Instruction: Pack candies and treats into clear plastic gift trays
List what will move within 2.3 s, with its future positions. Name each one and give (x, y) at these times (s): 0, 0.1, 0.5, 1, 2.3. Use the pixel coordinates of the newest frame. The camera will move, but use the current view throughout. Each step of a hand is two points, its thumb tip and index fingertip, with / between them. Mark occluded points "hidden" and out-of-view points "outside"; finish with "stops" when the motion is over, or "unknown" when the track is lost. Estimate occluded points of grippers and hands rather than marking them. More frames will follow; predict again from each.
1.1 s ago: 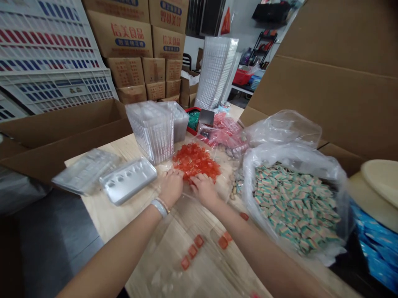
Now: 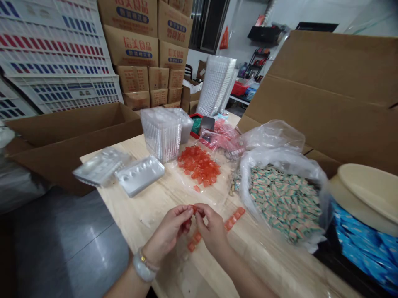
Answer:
orange-red wrapped candy: (194, 209) (188, 215) (174, 190) hidden (171, 195)
orange-red wrapped candy: (185, 225) (179, 232) (161, 207) (162, 216) (166, 199)
left hand: (195, 211)/(195, 214) (189, 217)/(189, 223) (162, 205)/(166, 199) (165, 214)/(170, 212) (162, 211)/(164, 200)
right hand: (197, 215)/(192, 208) (190, 222)/(186, 213) (173, 191)/(172, 194) (163, 190)/(164, 193) (192, 189)/(189, 184)

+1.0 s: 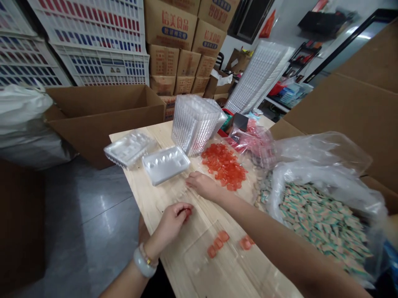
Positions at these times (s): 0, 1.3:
orange-red wrapped candy: (187, 213) (194, 197)
left hand: (190, 211)/(194, 210) (189, 208)/(191, 197)
right hand: (187, 184)/(187, 188) (220, 190)/(216, 184)

